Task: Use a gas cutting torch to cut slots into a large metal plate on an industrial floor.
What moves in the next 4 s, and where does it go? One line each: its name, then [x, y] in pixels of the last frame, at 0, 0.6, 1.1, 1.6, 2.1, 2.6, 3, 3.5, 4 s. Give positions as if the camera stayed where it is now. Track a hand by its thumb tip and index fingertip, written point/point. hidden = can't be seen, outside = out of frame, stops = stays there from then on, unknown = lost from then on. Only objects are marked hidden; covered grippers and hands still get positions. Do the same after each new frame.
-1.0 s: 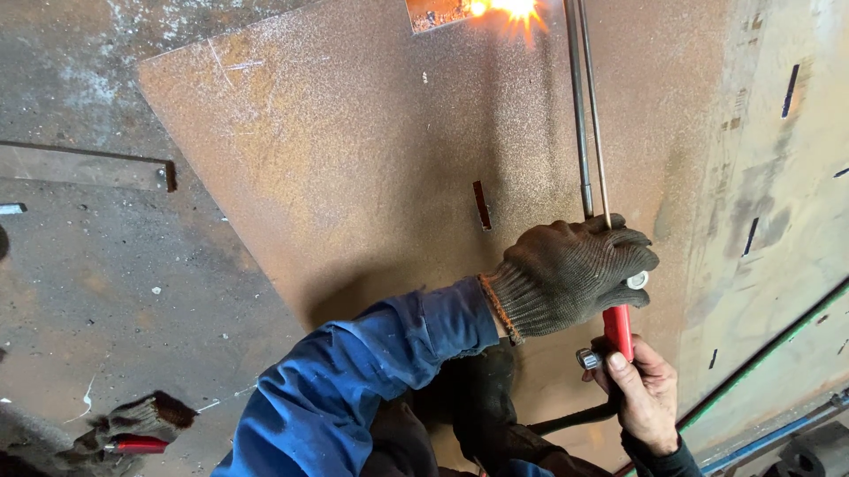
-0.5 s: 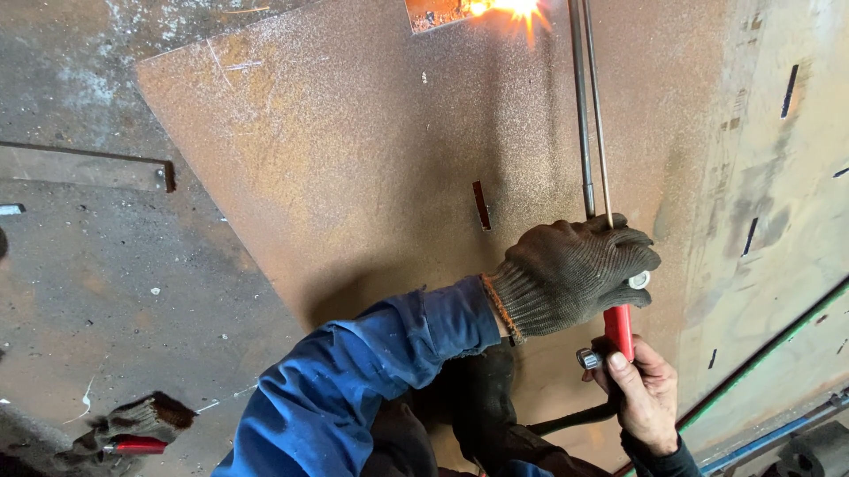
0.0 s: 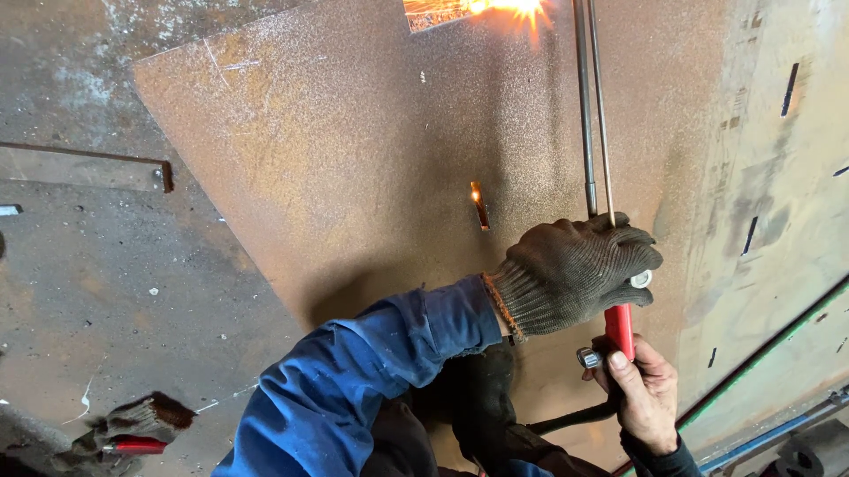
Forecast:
left hand: [642, 305]/[651, 261] [643, 303]/[653, 258] [647, 301]/[653, 259] [647, 298]/[654, 259] [648, 297]/[658, 255] [649, 296]/[660, 256] [651, 294]/[661, 254] stops

